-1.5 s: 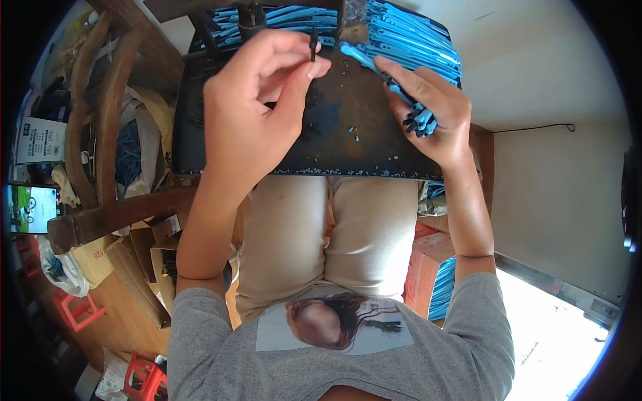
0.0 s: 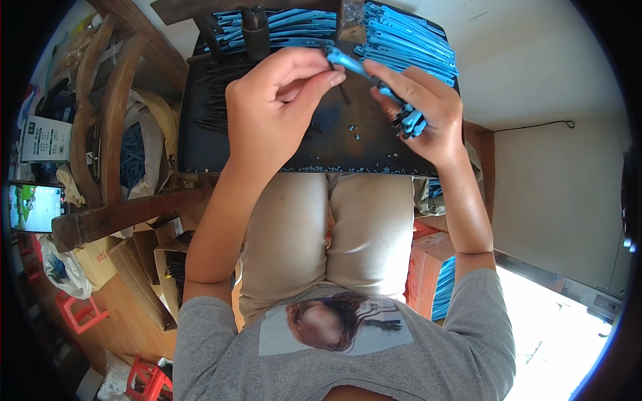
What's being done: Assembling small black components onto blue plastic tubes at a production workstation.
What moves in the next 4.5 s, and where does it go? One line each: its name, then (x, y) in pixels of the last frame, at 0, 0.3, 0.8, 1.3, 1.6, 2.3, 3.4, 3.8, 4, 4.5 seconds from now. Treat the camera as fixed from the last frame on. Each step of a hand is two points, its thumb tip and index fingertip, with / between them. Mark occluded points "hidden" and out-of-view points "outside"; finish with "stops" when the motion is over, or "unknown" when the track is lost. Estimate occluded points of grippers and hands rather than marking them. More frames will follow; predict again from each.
bundle of assembled blue and black plastic pieces: (408, 117) (405, 135) (410, 152) (415, 85) (408, 84) (413, 100) (405, 79) (405, 77) (402, 82) (397, 100)
thin black plastic stick: (338, 80) (330, 92) (354, 124) hidden hidden hidden hidden hidden hidden hidden
blue plastic strip: (359, 69) (340, 90) (378, 128) hidden hidden hidden hidden hidden hidden hidden
thin black plastic stick: hidden hidden hidden hidden hidden hidden (326, 54) (323, 59) (334, 73) (342, 72)
blue plastic strip: hidden hidden hidden hidden hidden (382, 74) (359, 55) (356, 53) (355, 59) (355, 74)
left hand: (333, 74)/(328, 62) (337, 94)/(334, 72) (368, 140)/(361, 113) (242, 145)/(252, 126) (238, 152)/(255, 136) (240, 133)/(248, 121) (323, 62)/(328, 51) (322, 62)/(326, 50) (330, 69)/(329, 59) (338, 81)/(338, 73)
right hand: (384, 95)/(366, 61) (381, 109)/(366, 82) (371, 146)/(362, 105) (415, 88)/(401, 64) (411, 84)/(394, 61) (407, 94)/(388, 67) (361, 78)/(369, 56) (363, 74)/(365, 51) (361, 80)/(361, 56) (353, 100)/(358, 71)

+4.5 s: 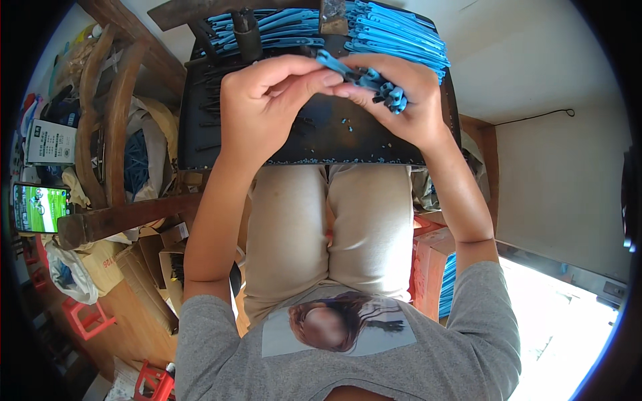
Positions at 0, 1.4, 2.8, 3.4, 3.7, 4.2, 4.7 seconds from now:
bundle of assembled blue and black plastic pieces: (384, 90) (416, 74) (388, 77) (444, 113) (421, 80) (430, 89) (419, 97)
thin black plastic stick: hidden (276, 80) (318, 57) hidden hidden hidden hidden
blue plastic strip: hidden (372, 48) (344, 54) hidden hidden hidden hidden
left hand: (325, 75)/(324, 68) (263, 96)/(269, 83) (316, 60)/(318, 51) (278, 142)/(292, 124) (239, 139)/(257, 120) (237, 140)/(258, 122) (244, 133)/(261, 121)
right hand: (342, 93)/(344, 65) (403, 66)/(392, 41) (365, 74)/(346, 45) (398, 90)/(409, 91) (406, 82)/(413, 68) (420, 96)/(424, 79) (414, 108)/(412, 82)

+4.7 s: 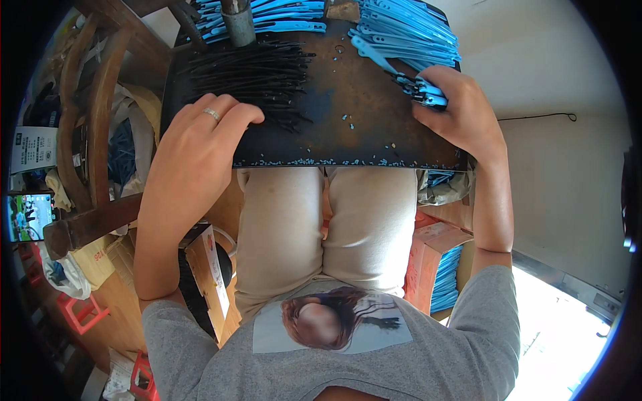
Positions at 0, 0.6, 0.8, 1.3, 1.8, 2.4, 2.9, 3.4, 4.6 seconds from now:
bundle of assembled blue and black plastic pieces: (427, 92) (462, 153) (495, 162) (480, 135) (444, 103) (404, 72) (405, 62) (405, 63) (411, 94)
thin black plastic stick: hidden (343, 97) (362, 127) (345, 110) (310, 34) (318, 33) (325, 18) (321, 23) hidden
blue plastic strip: (381, 60) (380, 121) (412, 151) (471, 128) (399, 56) (355, 34) (354, 32) (355, 33) hidden
left hand: (232, 127)/(251, 115) (334, 121)/(339, 79) (351, 145)/(352, 113) (380, 145)/(361, 139) (312, 50)/(324, 54) (316, 43)/(320, 41) (315, 38)/(324, 34) (316, 37)/(326, 36) (47, 244)/(33, 245)
right hand: (420, 103)/(420, 75) (435, 165)/(424, 129) (450, 193)/(433, 146) (481, 155)/(457, 94) (389, 88)/(403, 66) (367, 63)/(368, 37) (359, 57)/(369, 32) (359, 56)/(367, 32) (367, 77)/(378, 75)

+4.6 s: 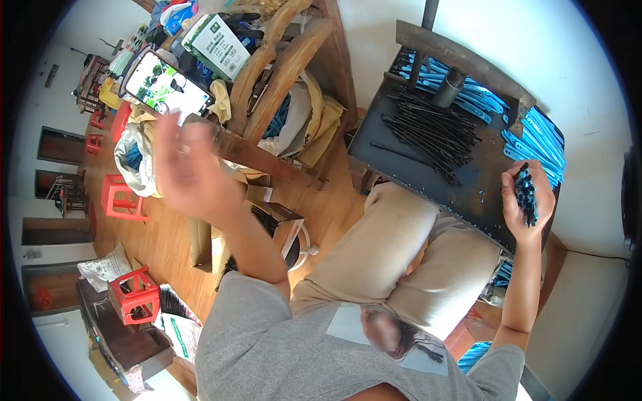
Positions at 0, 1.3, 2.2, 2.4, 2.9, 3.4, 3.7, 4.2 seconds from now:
bundle of assembled blue and black plastic pieces: (526, 194) (515, 184) (544, 186) (562, 190) (570, 195) (524, 162) (521, 157) (534, 176)
left hand: (203, 127)/(184, 115) (171, 102)/(164, 95) (162, 111)/(153, 103) (151, 127)/(136, 130) (400, 161)/(412, 152) (403, 164)/(417, 163) (400, 165)/(418, 161) (427, 154)/(432, 147)
right hand: (505, 172)/(513, 174) (496, 173)/(508, 161) (523, 160)/(529, 167) (538, 160)/(546, 169) (544, 167)/(551, 170) (517, 166)/(524, 151) (511, 166)/(525, 148) (521, 173)/(530, 159)

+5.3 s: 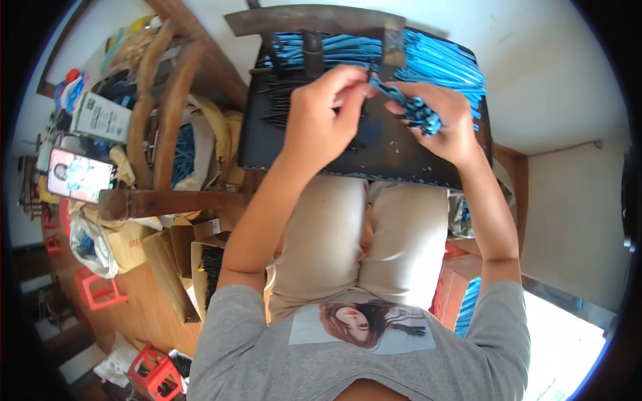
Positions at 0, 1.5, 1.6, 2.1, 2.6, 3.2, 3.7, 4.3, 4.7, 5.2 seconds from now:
bundle of assembled blue and black plastic pieces: (419, 114) (425, 97) (422, 98) (484, 121) (457, 90) (442, 79) (422, 117) (416, 101) (413, 101) (428, 111)
blue plastic strip: (389, 91) (392, 76) (393, 84) hidden hidden hidden hidden hidden hidden hidden
thin black plastic stick: hidden hidden hidden hidden hidden (336, 77) (369, 75) (375, 71) (372, 76) (386, 84)
blue plastic strip: hidden hidden hidden hidden hidden hidden (402, 84) (394, 71) (392, 71) (397, 86)
left hand: (365, 86)/(367, 80) (372, 82)/(374, 75) (375, 89)/(377, 82) (327, 152)/(340, 134) (305, 120)/(315, 107) (326, 91)/(334, 82) (364, 86)/(370, 77) (368, 83)/(375, 69) (368, 81)/(375, 67) (376, 94)/(380, 87)
right hand: (414, 117)/(395, 85) (398, 99)/(402, 75) (390, 104)/(397, 75) (446, 104)/(451, 104) (449, 92)/(453, 74) (441, 88)/(437, 65) (427, 116)/(408, 83) (412, 99)/(402, 67) (412, 99)/(402, 68) (400, 107)/(396, 79)

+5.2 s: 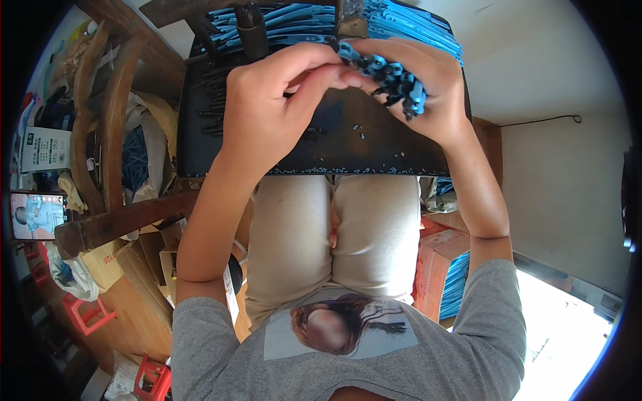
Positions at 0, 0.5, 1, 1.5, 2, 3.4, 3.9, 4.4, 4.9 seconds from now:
bundle of assembled blue and black plastic pieces: (396, 85) (461, 109) (468, 95) (443, 74) (458, 139) (462, 112) (394, 79) (390, 60) (383, 56)
thin black plastic stick: hidden hidden hidden (290, 98) (394, 110) (317, 29) (330, 33) (330, 34) (326, 30)
blue plastic strip: hidden hidden hidden (403, 68) (416, 113) (409, 68) (354, 46) (351, 37) (344, 39)
left hand: (329, 69)/(334, 60) (299, 136)/(309, 123) (262, 136)/(272, 118) (281, 103)/(285, 93) (374, 107)/(378, 96) (325, 52)/(317, 49) (331, 48)/(327, 45) (331, 51)/(324, 48) (326, 49)/(320, 47)
right hand: (361, 82)/(353, 48) (392, 89)/(411, 77) (425, 90)/(436, 72) (452, 84)/(444, 58) (450, 137)/(442, 98) (412, 101)/(408, 65) (396, 87)/(363, 39) (377, 68)/(361, 34) (362, 65)/(356, 33)

